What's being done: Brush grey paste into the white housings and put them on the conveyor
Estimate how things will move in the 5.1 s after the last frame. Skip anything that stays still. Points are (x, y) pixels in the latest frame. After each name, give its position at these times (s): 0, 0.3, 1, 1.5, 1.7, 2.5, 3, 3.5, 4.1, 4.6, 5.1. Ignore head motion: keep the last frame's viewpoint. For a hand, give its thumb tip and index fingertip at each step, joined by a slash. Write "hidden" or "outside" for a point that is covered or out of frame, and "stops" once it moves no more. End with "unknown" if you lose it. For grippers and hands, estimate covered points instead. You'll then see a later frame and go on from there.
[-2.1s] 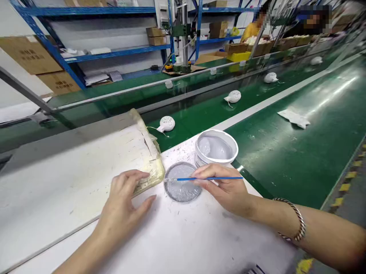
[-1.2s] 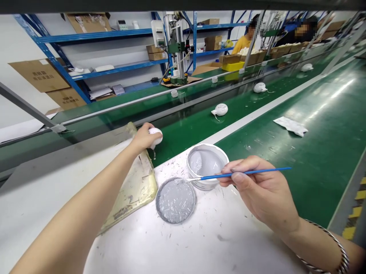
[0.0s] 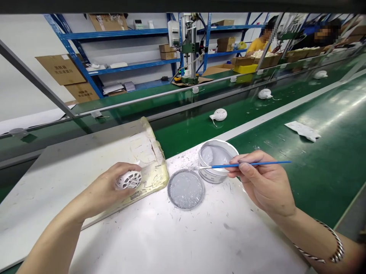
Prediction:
blue-handled paintbrush: (240, 165) (242, 170) (236, 188) (238, 193) (240, 191) (264, 196) (262, 197) (263, 199) (268, 194) (232, 197) (227, 200)
round white plastic housing: (129, 180) (147, 178) (172, 203) (176, 204) (174, 203) (181, 211) (172, 210) (174, 210) (114, 167) hidden hidden
left hand: (138, 185)/(140, 169) (151, 186)/(146, 160) (163, 183)/(171, 187) (178, 207)/(173, 186) (174, 207)/(171, 186) (173, 193)/(179, 190) (168, 182)/(180, 190) (175, 194)/(178, 190) (119, 166)/(103, 163) unknown
right hand: (240, 163)/(241, 163) (241, 167)/(243, 168) (237, 186)/(239, 186) (228, 195)/(232, 193) (233, 192)/(237, 192) (245, 198)/(258, 191) (242, 197)/(255, 193) (242, 201)/(254, 195) (244, 196)/(256, 191) (223, 198)/(216, 198) (218, 202)/(213, 203)

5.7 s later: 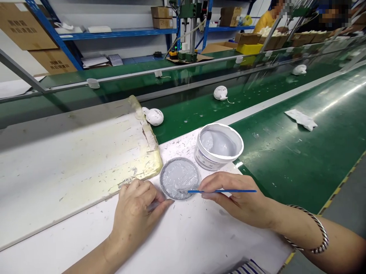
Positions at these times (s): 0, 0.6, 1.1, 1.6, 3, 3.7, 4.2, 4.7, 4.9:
blue-handled paintbrush: (217, 191) (220, 174) (267, 159) (263, 172) (229, 170) (254, 154) (251, 157) (247, 171) (247, 175)
round white plastic housing: (154, 116) (154, 116) (154, 116) (161, 107) hidden hidden hidden (175, 183) (178, 187)
left hand: (171, 201)/(161, 205) (167, 199)/(159, 205) (146, 132)/(143, 114) (162, 111)/(160, 107) (119, 130)/(115, 114) (167, 179)/(160, 138) (168, 175)/(167, 149) (167, 167)/(175, 159) (171, 181)/(178, 162)
right hand: (207, 195)/(204, 196) (209, 175)/(212, 177) (253, 158)/(256, 159) (235, 171)/(242, 168) (213, 170)/(215, 171) (257, 151)/(262, 153) (254, 153)/(255, 156) (239, 172)/(249, 172) (234, 177)/(245, 177)

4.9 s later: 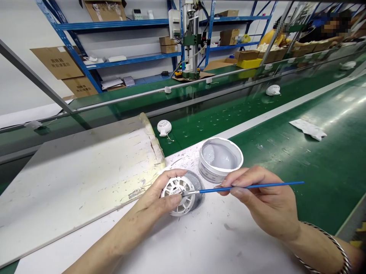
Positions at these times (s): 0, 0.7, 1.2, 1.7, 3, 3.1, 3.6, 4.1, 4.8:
blue-handled paintbrush: (241, 187) (260, 179) (282, 162) (290, 160) (326, 142) (324, 137) (271, 137) (261, 139) (244, 135)
round lid coated with grey paste: (190, 190) (190, 190) (190, 190) (190, 190) (77, 152) (83, 158) stops
round white plastic housing: (164, 127) (164, 127) (164, 127) (164, 127) (164, 127) (164, 127) (179, 136) (168, 120) (179, 128)
right hand: (231, 189)/(238, 189) (254, 178)/(259, 178) (268, 161)/(278, 162) (277, 157)/(291, 156) (302, 141)/(317, 140) (296, 136)/(307, 134) (258, 139)/(257, 142) (252, 140)/(252, 143) (253, 126)/(252, 133)

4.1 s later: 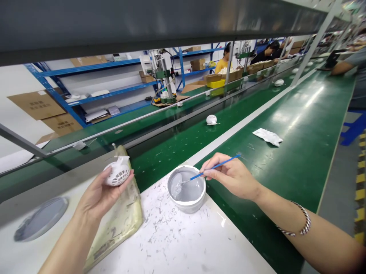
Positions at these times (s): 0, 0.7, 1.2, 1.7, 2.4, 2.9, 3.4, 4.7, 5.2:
blue-handled paintbrush: (210, 169) (203, 163) (203, 163) (202, 165) (183, 177) (189, 196) (200, 194) hidden (194, 151)
round white plastic housing: (117, 173) (119, 188) (109, 210) (114, 228) (113, 259) (111, 256) (117, 250) hidden hidden
left hand: (112, 169)/(118, 163) (125, 193)/(129, 177) (130, 206)/(131, 179) (155, 221)/(149, 192) (144, 208)/(161, 203) (145, 218)/(158, 203) (153, 240)/(156, 203) unknown
right hand: (203, 171)/(205, 173) (208, 155)/(210, 159) (207, 157)/(211, 160) (206, 158)/(210, 161) (186, 165)/(194, 171) (186, 195)/(191, 196) (200, 192)/(200, 194) unknown

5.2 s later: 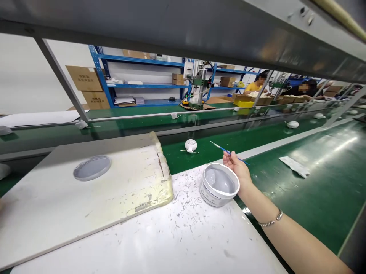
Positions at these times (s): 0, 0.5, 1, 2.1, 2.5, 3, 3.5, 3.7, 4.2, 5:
blue-handled paintbrush: (229, 153) (213, 155) (212, 153) (239, 171) (232, 155) (212, 153) (215, 155) (228, 149) (249, 167) (235, 168)
white tub of grey paste: (219, 185) (205, 187) (198, 188) (205, 184) (205, 184) (199, 185) (210, 186) (213, 186) stops
round white plastic housing: (190, 145) (190, 145) (190, 145) (158, 153) (166, 157) (178, 161) (188, 164) (181, 165) (179, 176) (177, 172)
right hand: (229, 150)/(229, 154) (214, 151)/(216, 155) (213, 149)/(215, 153) (231, 172)/(230, 172) (234, 152)/(235, 155) (216, 153)/(218, 154) (218, 154)/(220, 156) (231, 148)/(233, 151) (241, 167)/(243, 168) (237, 164)/(238, 166)

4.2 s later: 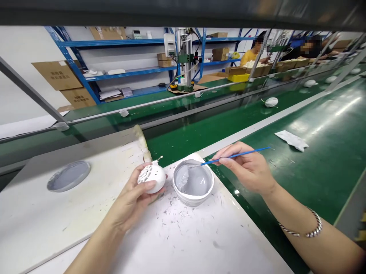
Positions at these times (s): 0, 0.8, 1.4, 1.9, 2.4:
blue-handled paintbrush: (230, 157) (216, 159) (212, 155) (210, 179) (218, 178)
round white plastic housing: (152, 177) (143, 177) (146, 193) (160, 202) (162, 201)
left hand: (158, 179)/(151, 165) (150, 175)/(142, 161) (138, 169)/(152, 174) (156, 179)/(168, 181) (164, 191)/(167, 179)
right hand: (221, 158)/(223, 159) (217, 154)/(220, 156) (217, 146)/(220, 152) (214, 172)/(217, 175) (218, 176)/(221, 176)

